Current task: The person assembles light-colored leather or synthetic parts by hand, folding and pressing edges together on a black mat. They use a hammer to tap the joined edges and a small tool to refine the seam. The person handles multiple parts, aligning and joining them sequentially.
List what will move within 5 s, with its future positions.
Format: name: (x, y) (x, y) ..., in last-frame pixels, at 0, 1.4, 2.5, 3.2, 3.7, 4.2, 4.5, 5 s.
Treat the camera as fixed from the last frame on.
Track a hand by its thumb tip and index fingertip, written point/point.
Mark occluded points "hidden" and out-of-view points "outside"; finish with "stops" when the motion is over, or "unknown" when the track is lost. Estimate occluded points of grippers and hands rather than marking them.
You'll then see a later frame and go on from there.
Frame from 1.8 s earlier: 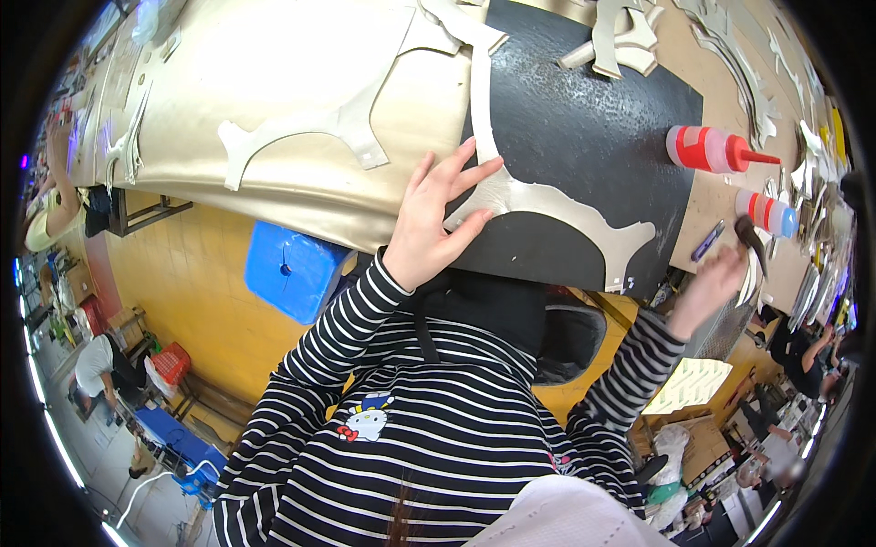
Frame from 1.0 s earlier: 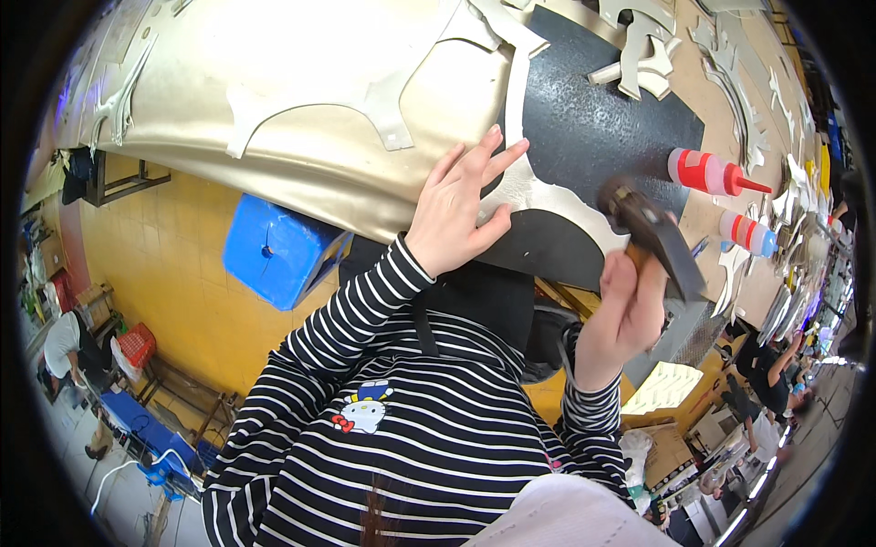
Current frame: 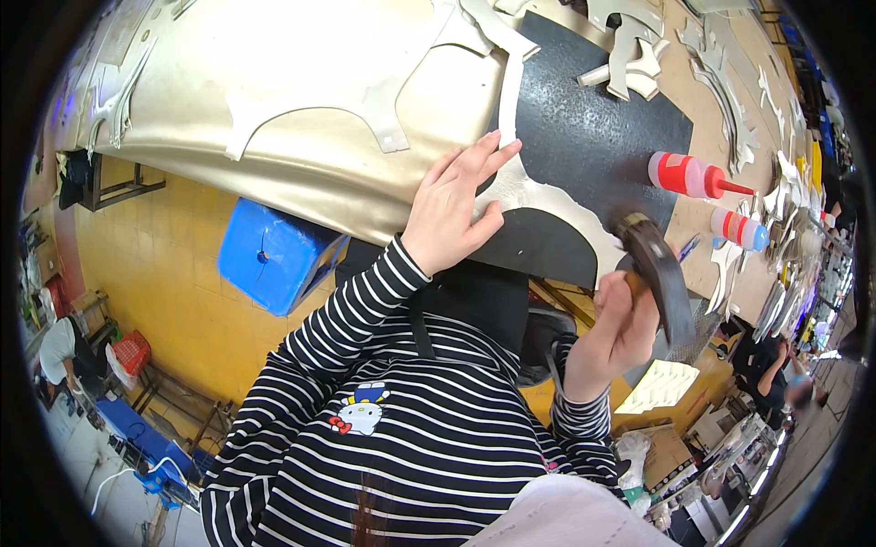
wooden-handled hammer: (641, 280) (608, 232) (590, 162) stops
long curved cream leather strap piece: (508, 126) (508, 126) (516, 146) (554, 200) (542, 189) (492, 215) (491, 219) (586, 173)
forked cream leather piece: (586, 223) (586, 223) (625, 257) (605, 294) (607, 303) (597, 325) (597, 325) (606, 307)
left hand: (491, 205)/(495, 136) (489, 196)/(493, 133) (496, 218)/(519, 171) (527, 271)/(536, 199) (527, 261)/(516, 247) (539, 297)/(516, 283) (535, 300)/(526, 285) (540, 258)/(542, 235)
right hand: (608, 278)/(648, 250) (577, 237)/(604, 198) (526, 229)/(532, 220) (552, 287)/(550, 259) (551, 282)/(549, 268) (561, 288)/(541, 281) (565, 284)/(542, 286) (551, 267)/(560, 255)

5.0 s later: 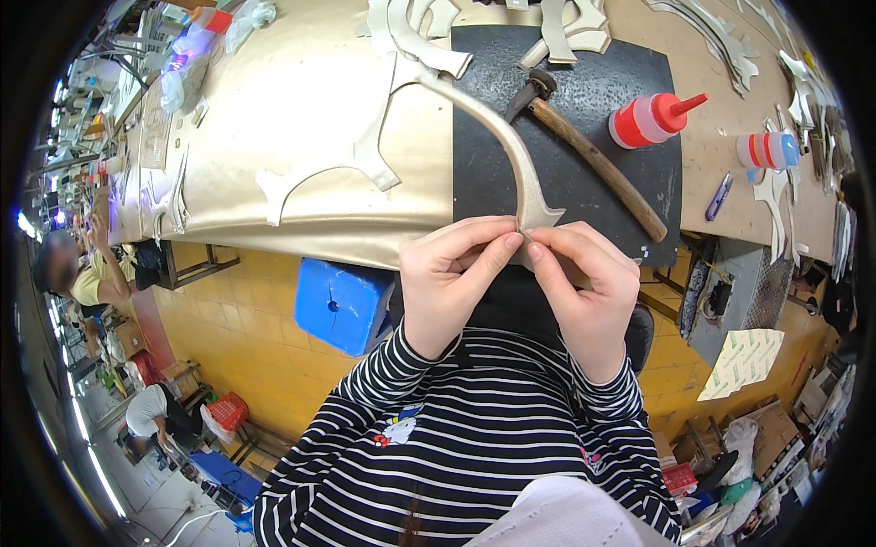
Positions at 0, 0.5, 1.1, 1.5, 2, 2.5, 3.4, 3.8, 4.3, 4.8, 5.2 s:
long curved cream leather strap piece: (515, 148) (502, 155) (504, 140) (488, 170) (488, 197) (492, 228) (460, 259) (456, 249) (522, 224) (428, 331) (432, 357)
forked cream leather piece: (558, 268) (548, 279) (561, 270) (554, 278) (539, 295) (561, 298) (549, 332) (546, 328) (557, 322) (557, 386) (555, 394)
left hand: (514, 243)/(513, 221) (498, 245)/(500, 225) (536, 243)/(539, 220) (514, 253)/(520, 246) (515, 271)/(519, 269) (518, 279)/(519, 279) (410, 366)/(442, 359) (531, 293)/(536, 289) (516, 318)/(515, 301) (513, 348)/(530, 344) (513, 373)/(517, 346)
right hand: (529, 249)/(533, 234) (518, 260)/(521, 241) (554, 258)/(549, 251) (553, 270)/(549, 265) (535, 291)/(542, 294) (540, 285)/(546, 290) (563, 300)/(548, 313) (567, 272)/(537, 297) (540, 319)/(550, 325) (547, 372)/(555, 380) (546, 369)/(537, 382)

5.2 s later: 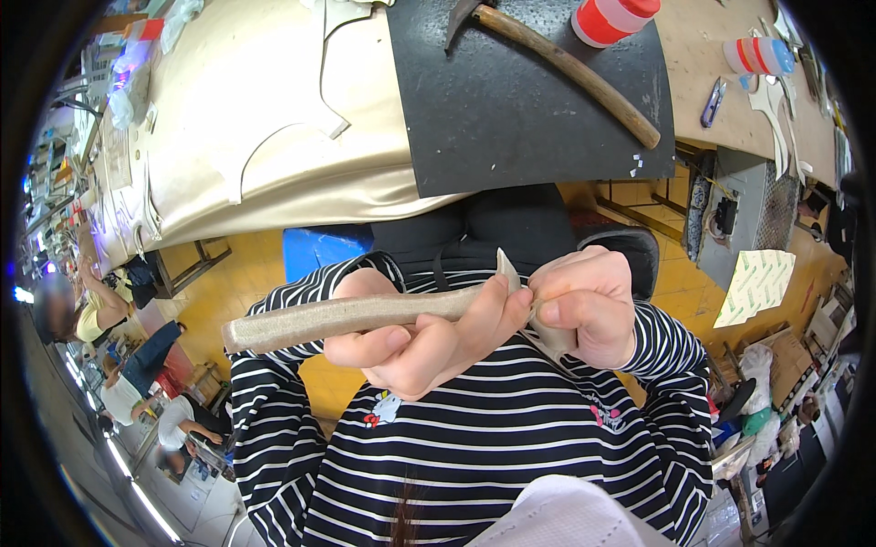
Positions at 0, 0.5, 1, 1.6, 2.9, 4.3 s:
long curved cream leather strap piece: (390, 310) (391, 317) (419, 126) (386, 30) stops
forked cream leather piece: (552, 336) (549, 340) (595, 223) (549, 175) (456, 114) (485, 110)
glue bottle with red nozzle: (613, 15) (613, 15) (613, 15) (613, 15) (612, 16) (817, 218)
left hand: (496, 316)/(497, 283) (489, 319)/(505, 294) (421, 128)/(443, 113) (549, 190)/(544, 160) (454, 121)/(474, 67) (518, 149)/(498, 56)
right hand: (537, 307)/(529, 324) (537, 297)/(529, 326) (612, 184)/(584, 194) (559, 168)/(562, 154) (588, 34)/outside (838, 262)/(833, 176)

